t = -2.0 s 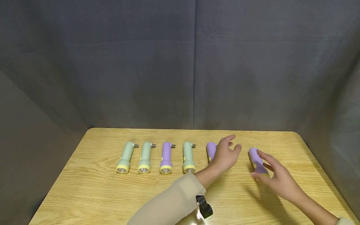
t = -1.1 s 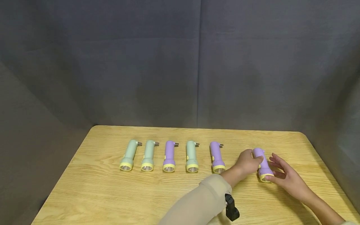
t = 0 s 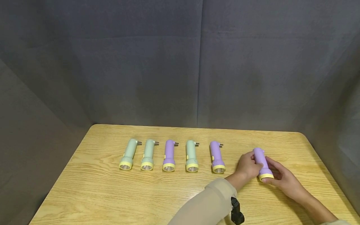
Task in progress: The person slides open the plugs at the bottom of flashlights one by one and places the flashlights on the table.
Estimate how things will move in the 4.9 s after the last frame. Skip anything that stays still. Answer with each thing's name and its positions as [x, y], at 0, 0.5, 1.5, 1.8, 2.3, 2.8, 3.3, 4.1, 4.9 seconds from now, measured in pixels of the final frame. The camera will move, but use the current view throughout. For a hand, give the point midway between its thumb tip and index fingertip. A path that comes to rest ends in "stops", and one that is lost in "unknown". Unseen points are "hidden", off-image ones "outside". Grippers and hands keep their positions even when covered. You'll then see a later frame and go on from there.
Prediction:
purple flashlight with yellow rim: [262, 164] [262, 164] [260, 161] [257, 159] [248, 156] [234, 155] [219, 153] [209, 150] [208, 150]
left hand: [257, 157] [257, 157] [255, 153] [252, 151] [243, 148] [230, 147] [216, 146] [207, 142] [204, 142]
right hand: [260, 164] [259, 164] [257, 161] [253, 160] [245, 158] [231, 156] [217, 155] [209, 152] [212, 145]

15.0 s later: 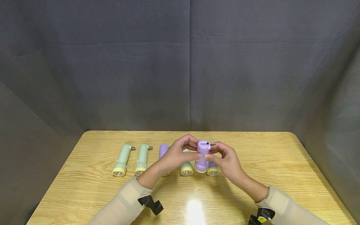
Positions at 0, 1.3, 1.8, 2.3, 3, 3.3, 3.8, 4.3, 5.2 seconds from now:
purple flashlight with yellow rim: [202, 156] [203, 156] [203, 156] [201, 153] [199, 151] [201, 150] [204, 149] [210, 150] [229, 150]
left hand: [201, 148] [201, 145] [201, 142] [198, 138] [195, 135] [196, 137] [199, 140] [205, 142] [223, 143]
right hand: [205, 151] [205, 149] [205, 148] [208, 147] [202, 157] [204, 156] [208, 155] [214, 156] [233, 155]

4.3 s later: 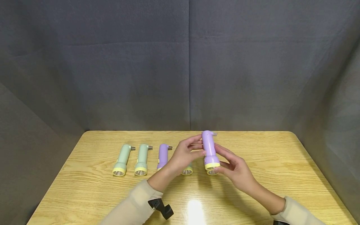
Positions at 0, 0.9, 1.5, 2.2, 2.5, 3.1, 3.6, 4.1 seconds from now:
purple flashlight with yellow rim: [210, 150] [229, 150] [236, 151] [240, 156] [241, 159] [240, 161] [239, 160] [238, 158]
left hand: [204, 141] [223, 142] [229, 145] [233, 149] [234, 152] stops
right hand: [213, 156] [233, 154] [239, 155] [243, 158] [243, 160] [242, 162] [240, 162] [239, 161]

